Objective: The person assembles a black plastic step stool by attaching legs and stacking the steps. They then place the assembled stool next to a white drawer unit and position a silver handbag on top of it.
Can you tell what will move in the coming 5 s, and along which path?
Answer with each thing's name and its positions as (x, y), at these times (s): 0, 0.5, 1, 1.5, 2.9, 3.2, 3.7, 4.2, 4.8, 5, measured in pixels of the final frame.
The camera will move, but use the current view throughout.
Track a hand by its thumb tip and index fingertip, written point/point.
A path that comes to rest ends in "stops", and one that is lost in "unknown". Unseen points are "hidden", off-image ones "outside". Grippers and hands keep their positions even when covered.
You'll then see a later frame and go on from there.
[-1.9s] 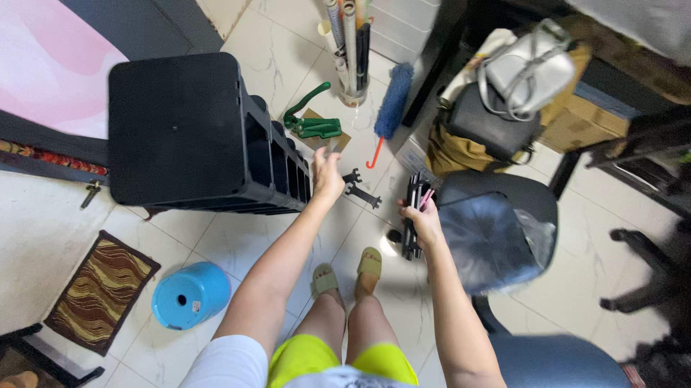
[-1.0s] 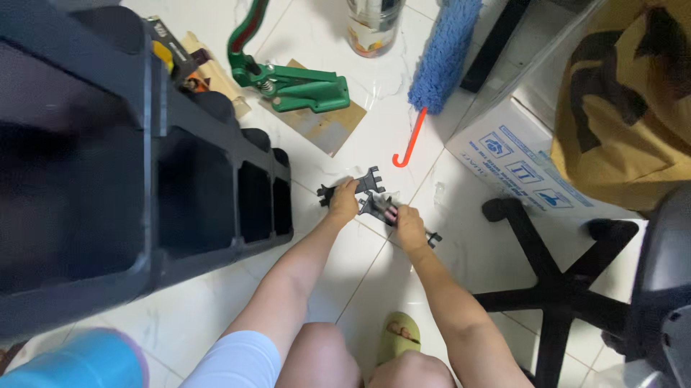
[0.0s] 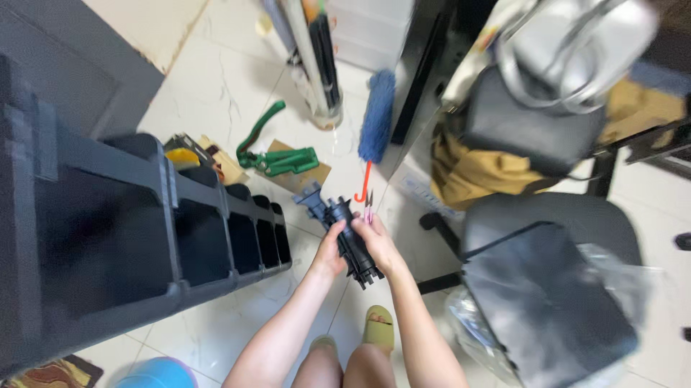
black plastic pronged leg: (361, 244) (426, 283) (527, 321) outside outside outside (7, 266) outside (13, 306) (94, 332)
black plastic pronged leg: (352, 246) (411, 284) (501, 322) outside outside outside outside outside outside (5, 351)
black plastic pronged leg: (330, 221) (400, 247) (505, 278) outside outside outside outside outside outside outside
pink thread snips: (368, 209) (573, 207) (623, 259) (589, 173) stops
left hand: (342, 221)/(355, 218) (404, 245)/(412, 223) (488, 277)/(491, 237) outside/(427, 290) outside outside outside outside outside outside/(14, 305)
right hand: (357, 223)/(356, 217) (590, 217)/(598, 206) (649, 280)/(645, 260) outside/(475, 269) outside outside/(9, 222) (7, 301)/(28, 219) outside (36, 326)/(33, 296) (97, 350)/(101, 329)

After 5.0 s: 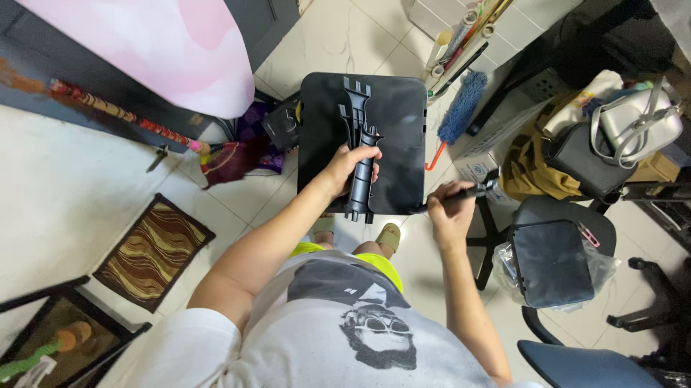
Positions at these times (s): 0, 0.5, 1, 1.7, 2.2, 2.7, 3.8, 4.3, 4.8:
black plastic pronged leg: (461, 195) (445, 209) (444, 214) (434, 213) (436, 209) stops
black plastic pronged leg: (363, 175) (362, 166) (363, 165) (356, 169) (344, 159) (323, 151) (306, 197) (290, 189) (295, 198)
black plastic pronged leg: (350, 149) (349, 137) (349, 131) (341, 143) (299, 161) (263, 178) (294, 189) (260, 169) (249, 141)
black plastic pronged leg: (356, 127) (356, 116) (357, 110) (351, 121) (334, 107) (261, 151) (295, 166) (263, 146) (261, 111)
left hand: (375, 148)/(376, 154) (375, 139)/(373, 139) (375, 138)/(374, 137) (357, 126)/(371, 135) (345, 99)/(367, 118) (279, 166)/(274, 157) (310, 180)/(308, 174) (268, 156)/(276, 153) (254, 105)/(274, 116)
right hand: (431, 201)/(452, 194) (419, 209)/(439, 201) (418, 209)/(437, 205) (408, 196)/(422, 202) (360, 204)/(312, 172) (294, 148)/(299, 150) (286, 192)/(283, 192) (301, 219)/(273, 194) (268, 134)/(233, 93)

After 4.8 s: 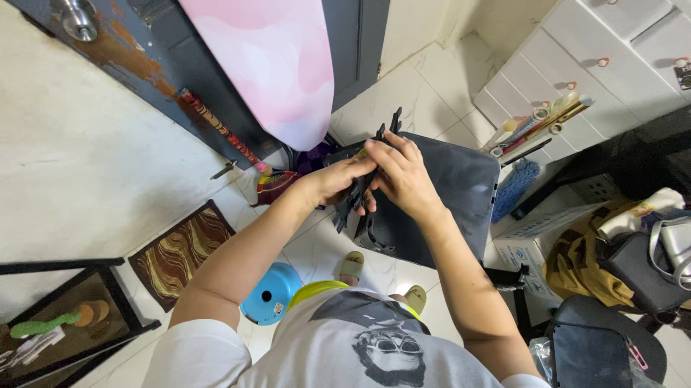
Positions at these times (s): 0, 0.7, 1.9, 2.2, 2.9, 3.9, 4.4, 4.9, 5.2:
black plastic pronged leg: (362, 183) (425, 140) (416, 141) (418, 137) hidden (469, 133) stops
black plastic pronged leg: (375, 162) (375, 160) (383, 151) (382, 148) (502, 143) (585, 170) (572, 172) (567, 176) (554, 184)
black plastic tiered rack: (432, 203) (432, 203) (432, 203) (432, 203) (432, 203) (432, 203) (455, 204) (454, 202) (444, 208)
left hand: (373, 156)/(382, 167) (390, 169)/(383, 141) (399, 152)/(391, 151) (398, 150)/(392, 150) (499, 80)/(544, 74) (512, 194)/(539, 168) (529, 190)/(549, 155) (594, 181)/(589, 150) (592, 185)/(589, 154)
right hand: (377, 181)/(369, 144) (406, 136)/(425, 112) (405, 131)/(406, 131) (404, 131)/(407, 128) (544, 205)/(539, 174) (575, 157)/(579, 158) (551, 164)/(552, 164) (547, 176)/(534, 166) (537, 176)/(522, 170)

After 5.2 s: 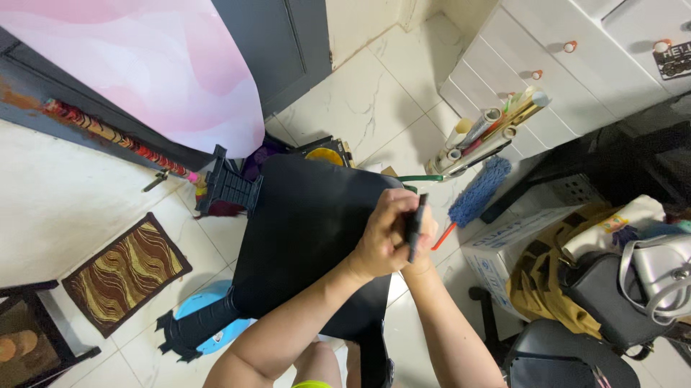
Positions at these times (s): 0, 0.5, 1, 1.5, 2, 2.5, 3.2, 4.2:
black plastic pronged leg: (412, 226) (420, 211) (440, 212) (424, 201) (433, 184) hidden hidden hidden
black square plastic panel: (553, 375) (553, 375) (553, 375) (553, 375) (553, 375) (553, 375) outside (454, 211)
black plastic tiered rack: (315, 246) (321, 235) (336, 231) (334, 233) (344, 217) (347, 216) (365, 237) (348, 357)
left hand: (426, 237)/(415, 204) (419, 230)/(415, 185) (403, 208)/(416, 179) (386, 212)/(393, 187) (342, 278)/(356, 252) (349, 261)/(365, 243) (333, 280)/(357, 243) outside
right hand: (417, 209)/(408, 200) (399, 200)/(406, 199) (421, 198)/(425, 200) (401, 195)/(412, 196) (405, 277)/(398, 264) (399, 375)/(398, 364) outside outside

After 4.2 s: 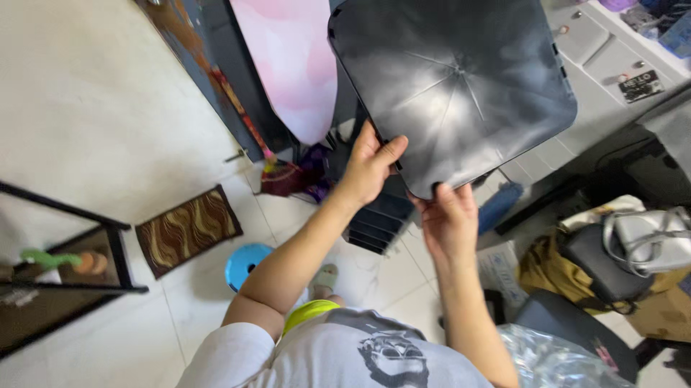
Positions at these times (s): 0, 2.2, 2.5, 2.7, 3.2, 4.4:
black square plastic panel: (456, 73) (453, 89) (433, 92) (460, 70) (421, 82) (419, 106)
left hand: (403, 139)/(398, 106) (434, 19)/(434, 4) unknown
right hand: (444, 185)/(449, 164) (596, 154)/(553, 102) (464, 146)/(457, 131) (454, 133)/(451, 119) (421, 147)/(412, 123) (411, 163)/(400, 152)

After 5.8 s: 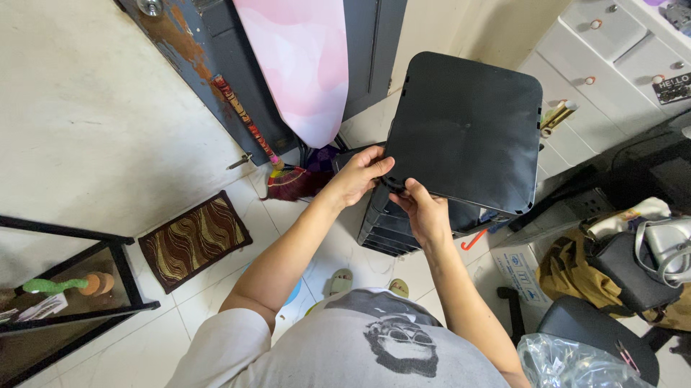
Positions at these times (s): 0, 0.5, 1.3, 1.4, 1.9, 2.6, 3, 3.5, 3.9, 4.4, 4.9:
black square plastic panel: (466, 128) (465, 126) (467, 125) (468, 127) (475, 137) (478, 138) (475, 139) (489, 130) (497, 121) (499, 135) (511, 142)
black plastic tiered rack: (410, 216) (410, 216) (410, 216) (410, 216) (410, 216) (410, 216) (410, 216) (410, 216) (410, 216) (410, 216) (422, 197)
left hand: (392, 159)/(395, 158) (392, 159)/(394, 159) (393, 157)/(395, 164) (394, 158)/(394, 167) (397, 165)/(395, 171) (468, 242)/(464, 235) (503, 216)/(497, 217) (507, 202)/(504, 207) (504, 198)/(504, 205) (504, 199)/(505, 205) (509, 199)/(510, 203)
right hand: (411, 180)/(408, 180) (412, 178)/(410, 169) (417, 182)/(413, 179) (416, 182)/(413, 181) (416, 189)/(416, 181) (567, 208)/(547, 201) (537, 205)/(518, 202) (548, 193)/(528, 195) (552, 191)/(536, 194) (550, 193)/(545, 196) (548, 199)/(541, 199)

